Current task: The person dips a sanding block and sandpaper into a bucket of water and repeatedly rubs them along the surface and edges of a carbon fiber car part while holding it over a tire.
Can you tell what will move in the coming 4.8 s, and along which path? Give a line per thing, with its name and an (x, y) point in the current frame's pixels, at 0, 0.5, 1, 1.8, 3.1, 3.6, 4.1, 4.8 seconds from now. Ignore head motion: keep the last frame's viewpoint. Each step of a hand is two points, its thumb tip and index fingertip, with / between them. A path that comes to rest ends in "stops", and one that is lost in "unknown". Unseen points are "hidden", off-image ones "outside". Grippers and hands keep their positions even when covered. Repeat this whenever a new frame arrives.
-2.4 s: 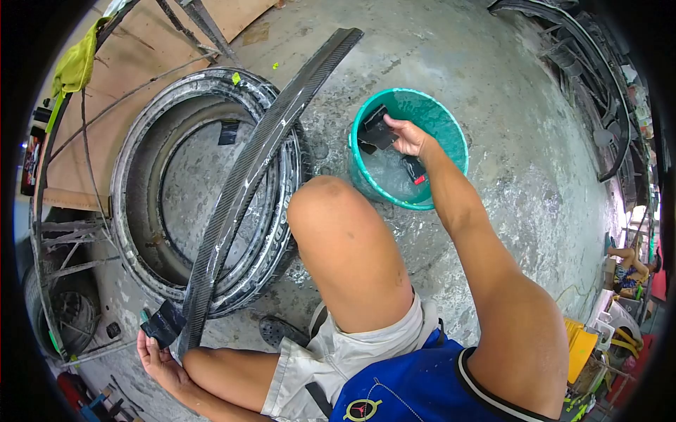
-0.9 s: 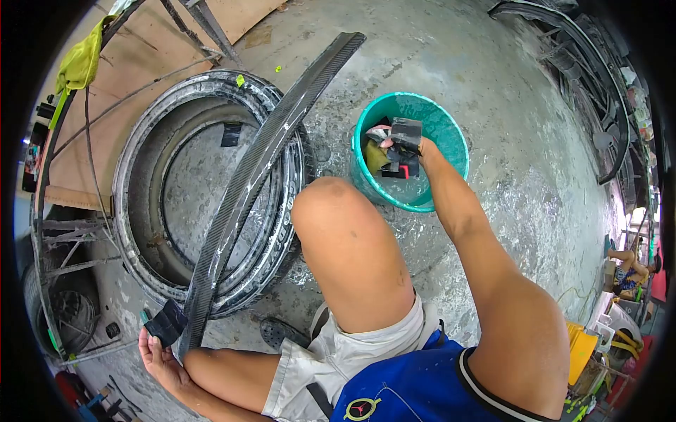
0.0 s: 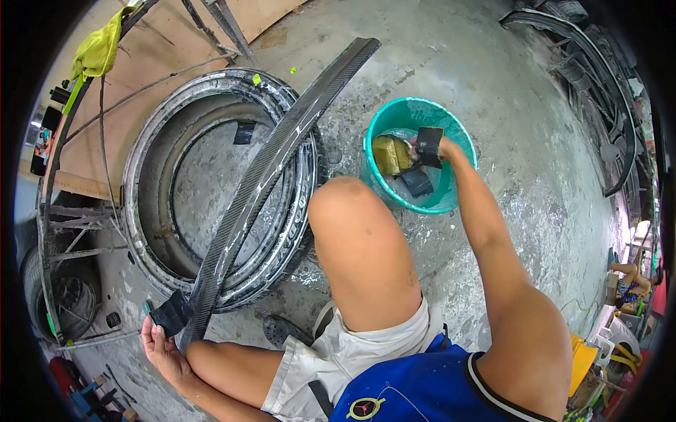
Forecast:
red and black sanding block: hidden hidden hidden (400, 126) (221, 234) (209, 197) (205, 203) (223, 196)
dark sandpaper with olive backing: (390, 155) (392, 154) (428, 124) (152, 288) (169, 294) (180, 277) (193, 262) (183, 273)
black sandpaper piece: (172, 313) (179, 265) hidden hidden hidden hidden hidden hidden
black sandpaper piece: (429, 147) (445, 184) (445, 184) hidden hidden hidden hidden hidden
left hand: (157, 324)/(147, 313) (165, 273)/(151, 256) (422, 130)/(415, 81) (133, 305)/(136, 291) (209, 297)/(199, 297) (201, 305)/(195, 312) (202, 290)/(147, 262) (165, 307)/(163, 315)
right hand: (408, 150)/(404, 145) (406, 140)/(408, 135) (463, 119)/(461, 109) (395, 133)/(394, 115) (185, 254)/(175, 236) (191, 249)/(171, 194) (191, 259)/(158, 200) (209, 224)/(186, 187)

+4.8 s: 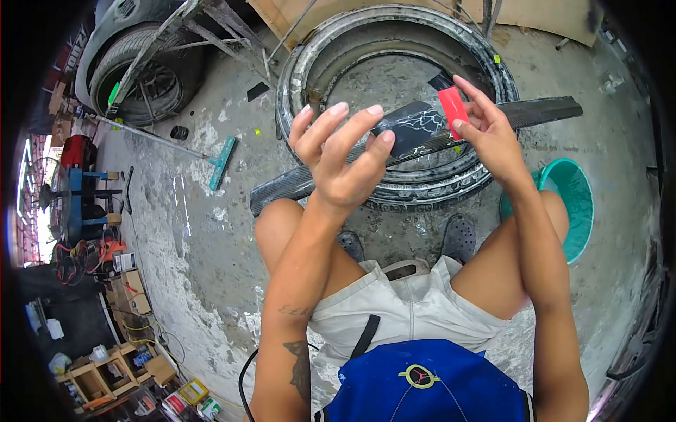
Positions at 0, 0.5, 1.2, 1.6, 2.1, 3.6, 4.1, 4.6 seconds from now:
red and black sanding block: (454, 112) (447, 110) (418, 128) (412, 129) (401, 128) (447, 154) (527, 118) (589, 188)
dark sandpaper with olive backing: (412, 128) (416, 127) (399, 158) (404, 156) (399, 162) (449, 135) (536, 116) (600, 187)
left hand: (379, 135)/(391, 137) (383, 135)/(394, 141) (393, 122)/(397, 114) (399, 130)/(406, 115) (398, 134)/(400, 122) (411, 129)/(392, 100) (417, 142)/(393, 116) (505, 172)/(495, 115)
right hand: (454, 119)/(454, 79) (447, 125)/(448, 86) (424, 142)/(419, 116) (430, 138)/(417, 122) (423, 151)/(412, 136) (451, 129)/(431, 126) (527, 108)/(519, 96) (604, 179)/(594, 171)

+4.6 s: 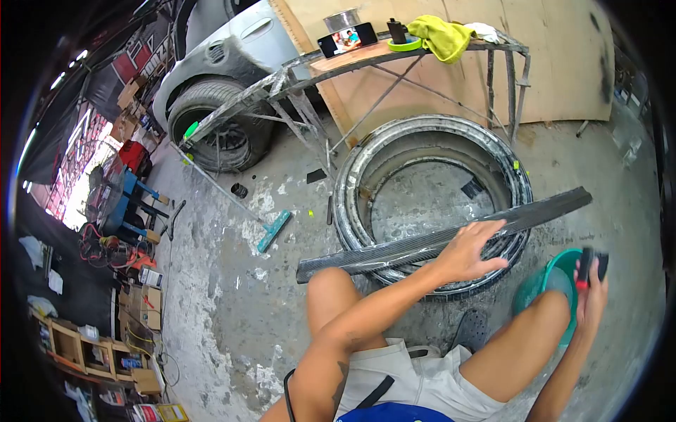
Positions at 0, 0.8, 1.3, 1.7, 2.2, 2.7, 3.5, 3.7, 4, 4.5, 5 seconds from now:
red and black sanding block: (584, 269) (446, 267) (465, 245) (476, 239) (469, 240) (469, 239) (470, 245) (471, 246) (474, 248) (472, 245) (468, 243)
dark sandpaper with olive backing: (595, 265) (443, 241) (441, 219) (462, 233) (459, 241) (463, 241) stops
left hand: (502, 266)/(499, 220) (432, 226)/(426, 221) (436, 223)/(436, 209) (446, 227)/(427, 196) (456, 229)/(456, 218) (456, 232)/(454, 225) (456, 230)/(456, 227) (457, 233)/(460, 229) (458, 234)/(460, 232) (454, 237)/(434, 214) (453, 242)/(449, 236)
right hand: (597, 257)/(590, 252) (450, 264)/(439, 246) (473, 230)/(462, 216) (476, 233)/(470, 219) (474, 237)/(466, 219) (468, 240)/(463, 222) (480, 231)/(463, 224) (484, 233)/(466, 226) (485, 236)/(468, 227) (481, 238)/(468, 227) (469, 243)/(462, 227)

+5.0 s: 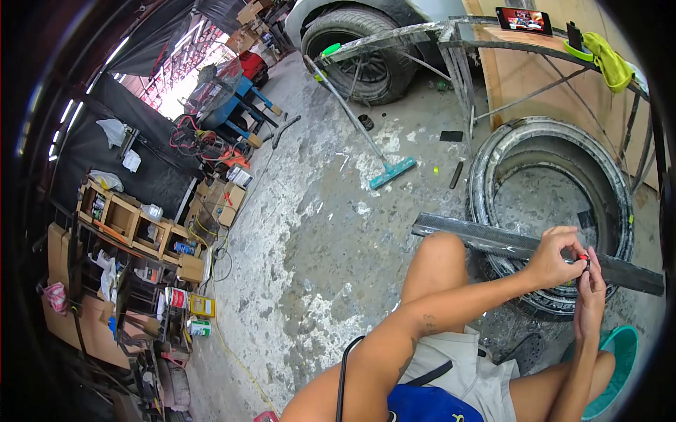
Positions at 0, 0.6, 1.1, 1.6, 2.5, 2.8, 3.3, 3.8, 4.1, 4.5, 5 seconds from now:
long carbon fiber car part: (526, 248) (526, 248) (526, 248) (569, 259) (552, 250) (549, 249) (558, 259) stops
red and black sanding block: (583, 269) (565, 275) (575, 276) hidden (600, 368) (615, 344) (639, 290) (631, 284) (640, 281) (640, 278) (617, 274)
dark sandpaper with olive backing: (582, 270) (576, 275) (580, 280) hidden (599, 369) (615, 345) (641, 290) (632, 283) (641, 280) (641, 278) (616, 275)
left hand: (578, 260)/(577, 254) (567, 264)/(569, 252) (576, 268)/(577, 257) (570, 264)/(566, 225) (519, 245)/(522, 216) (531, 252)/(542, 218) (558, 270)/(570, 238) stops
right hand: (586, 269)/(584, 251) (571, 280)/(577, 263) (570, 272)/(579, 262) unknown

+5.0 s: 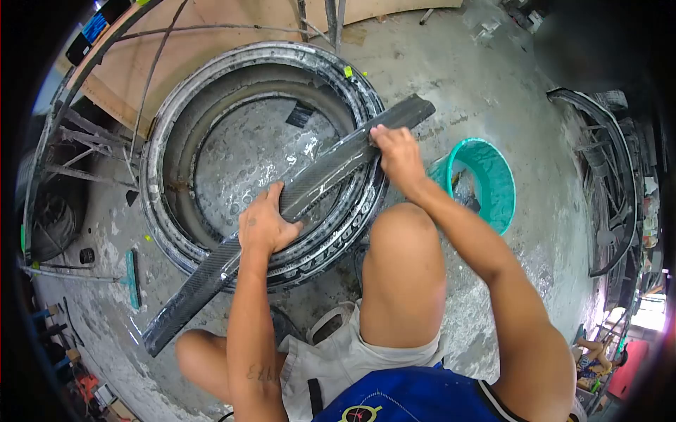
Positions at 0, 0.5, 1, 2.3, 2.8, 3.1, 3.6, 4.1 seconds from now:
long carbon fiber car part: (298, 195) (287, 202) (276, 209) (284, 207) (287, 205) (288, 204) (281, 207) (255, 235)
red and black sanding block: (376, 138) (398, 116) (400, 115) (385, 128) (381, 134) (378, 137) (425, 104) (411, 113)
dark sandpaper with olive backing: (375, 140) (399, 117) (400, 112) (385, 128) (381, 136) (378, 140) (425, 104) (411, 113)
right hand: (388, 141)/(375, 127) (405, 118)/(392, 110) (389, 113)/(384, 115) (390, 128)/(381, 122) (386, 135)/(381, 130) (384, 139)/(378, 131) (420, 102)/(422, 99) (414, 109)/(418, 104)

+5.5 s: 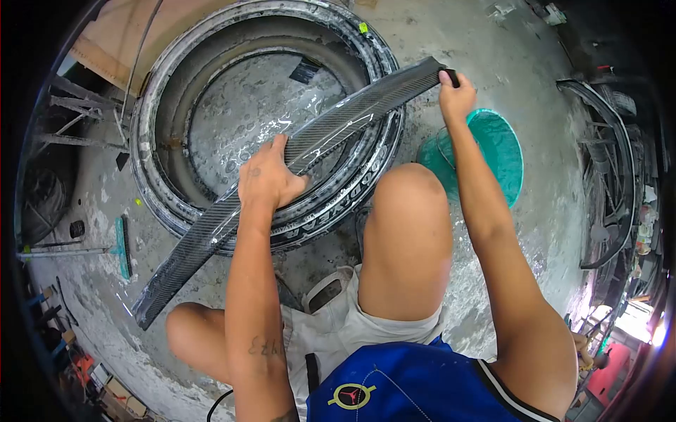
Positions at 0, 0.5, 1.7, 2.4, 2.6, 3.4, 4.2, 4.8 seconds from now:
long carbon fiber car part: (294, 156) (295, 155) (289, 158) (280, 164) (253, 193) (165, 198) (258, 192) (255, 196)
red and black sanding block: (450, 78) (406, 92) (405, 91) (374, 102) (430, 75) (384, 216) (500, 133) hidden
dark sandpaper with olive backing: (451, 78) (406, 92) (406, 95) (374, 102) (430, 75) (384, 216) (501, 133) hidden
left hand: (301, 174)/(282, 136) (299, 175)/(281, 141) (299, 172)/(280, 137) (301, 177)/(281, 144) (294, 175)/(281, 142) (192, 213)/(197, 173) (247, 168)/(227, 163) (241, 163)/(221, 167)
right hand: (431, 73)/(434, 71) (406, 91)/(405, 81) (407, 97)/(405, 88) (384, 107)/(372, 100) (425, 70)/(424, 69) (386, 217)/(383, 209) (495, 129)/(498, 121) (457, 167)/(460, 169)

